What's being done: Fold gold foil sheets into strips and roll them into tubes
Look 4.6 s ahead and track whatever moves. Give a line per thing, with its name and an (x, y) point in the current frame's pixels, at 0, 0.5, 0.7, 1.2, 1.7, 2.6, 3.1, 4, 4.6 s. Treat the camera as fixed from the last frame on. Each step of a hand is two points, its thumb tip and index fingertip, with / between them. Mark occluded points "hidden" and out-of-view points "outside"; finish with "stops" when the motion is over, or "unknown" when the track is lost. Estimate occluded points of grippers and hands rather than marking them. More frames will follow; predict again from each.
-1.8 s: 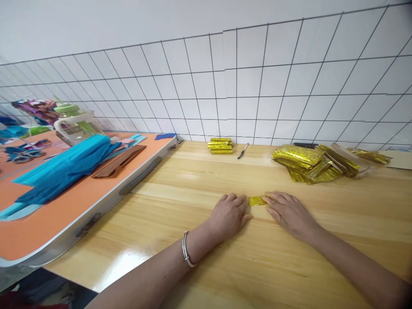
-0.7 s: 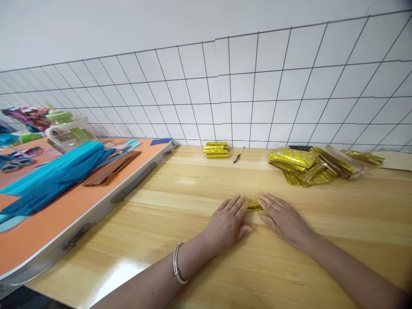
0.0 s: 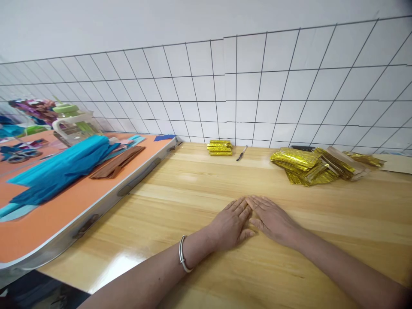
gold foil sheet: (255, 204) (252, 205) (253, 204) (259, 198) (257, 198) (260, 196) (261, 194) (257, 195) (258, 195)
left hand: (255, 234)/(255, 205) (237, 214)/(243, 201) (233, 208)/(238, 195) (247, 194)/(249, 196) (251, 192)/(249, 195) (254, 191)/(252, 184) (250, 191)/(251, 183) (244, 199)/(247, 198) (244, 197)/(243, 200)
right hand: (255, 219)/(249, 199) (268, 216)/(260, 200) (270, 214)/(263, 196) (268, 203)/(265, 187) (269, 201)/(265, 190) (265, 206)/(262, 207) (269, 202)/(264, 201) (270, 210)/(269, 202) (273, 202)/(272, 205)

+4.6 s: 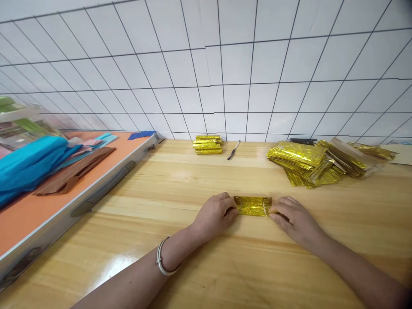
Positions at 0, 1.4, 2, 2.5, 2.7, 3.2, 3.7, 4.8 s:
left hand: (236, 209)/(234, 213) (236, 214)/(238, 215) (234, 209)/(237, 211) (233, 209)/(237, 211) (234, 216)/(237, 217) (238, 217)/(235, 219) (235, 213)/(234, 215) (229, 217)/(236, 217)

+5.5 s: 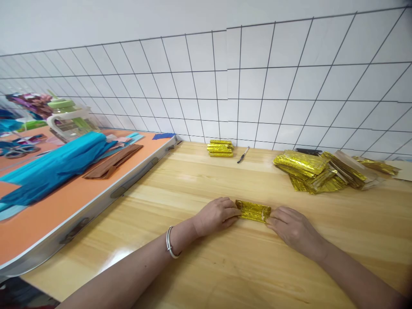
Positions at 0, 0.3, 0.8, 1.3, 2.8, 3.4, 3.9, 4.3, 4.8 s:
left hand: (237, 217)/(242, 215) (235, 212)/(239, 211) (236, 207)/(237, 210) (237, 208)/(236, 209) (262, 241)/(258, 226) (253, 256)/(252, 222) (232, 216)/(237, 211) (235, 212)/(235, 211) (233, 210)/(235, 210)
right hand: (273, 224)/(269, 226) (270, 220)/(269, 223) (269, 217)/(271, 222) (269, 215)/(273, 221) (272, 228)/(265, 218) (259, 234)/(253, 217) stops

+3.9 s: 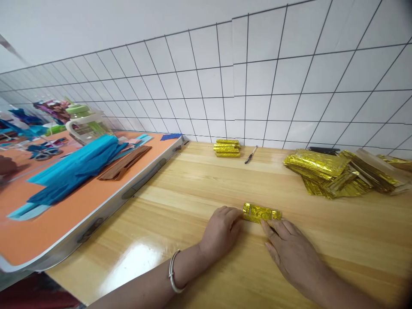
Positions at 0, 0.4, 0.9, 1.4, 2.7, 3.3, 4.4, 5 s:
gold foil sheet: (261, 215) (261, 214) (261, 215) (262, 215) (267, 229) (271, 237) (267, 227) (266, 227)
left hand: (240, 222)/(245, 217) (242, 217)/(243, 216) (241, 215)/(242, 215) (252, 230)/(253, 230) (260, 239)/(255, 233) (260, 250)/(269, 225) (252, 236)/(255, 229) (249, 229)/(251, 231)
right hand: (269, 242)/(261, 223) (269, 241)/(261, 223) (270, 243)/(262, 223) (269, 241)/(262, 224) (273, 292)/(258, 263) (280, 229)/(266, 219) (290, 244)/(280, 225) (289, 238)/(284, 240)

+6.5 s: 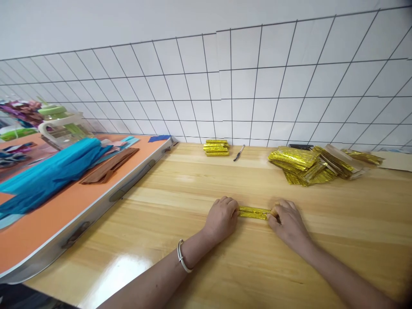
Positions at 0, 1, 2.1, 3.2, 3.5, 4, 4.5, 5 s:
left hand: (236, 211)/(237, 214) (236, 212)/(243, 215) (239, 217)/(242, 216) (240, 204)/(240, 205) (240, 205)/(239, 207) (238, 208)/(238, 209) (236, 205)/(237, 209) (248, 216)/(248, 220)
right hand: (271, 215)/(275, 221) (273, 215)/(270, 215) (273, 219)/(264, 214) (268, 210)/(267, 213) (269, 211)/(270, 211) (268, 213)/(267, 212) (271, 215)/(268, 219) (264, 219)/(260, 220)

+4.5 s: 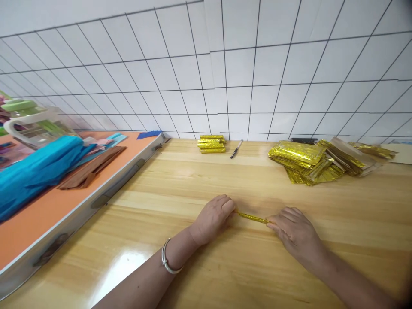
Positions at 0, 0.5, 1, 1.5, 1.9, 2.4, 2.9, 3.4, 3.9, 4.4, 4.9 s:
gold foil sheet: (252, 217) (255, 227) (255, 227) (255, 220) (252, 209) (250, 209) (253, 178) (247, 171) (242, 175) (243, 173) (249, 169)
left hand: (232, 211)/(234, 215) (246, 225)/(246, 229) (240, 230)/(254, 229) (240, 220)/(240, 222) (233, 208)/(235, 211) (234, 204)/(233, 210) (244, 162)/(245, 167) (245, 163)/(245, 167) (238, 163)/(238, 168) (237, 159)/(237, 160) (238, 165)/(238, 165)
right hand: (272, 224)/(269, 226) (264, 228)/(260, 228) (270, 233)/(258, 231) (269, 222)/(269, 225) (271, 214)/(271, 218) (271, 221)/(279, 230) (256, 189)/(259, 198) (251, 178)/(247, 183) (246, 183)/(247, 194) (249, 183)/(249, 188) (259, 177)/(263, 180)

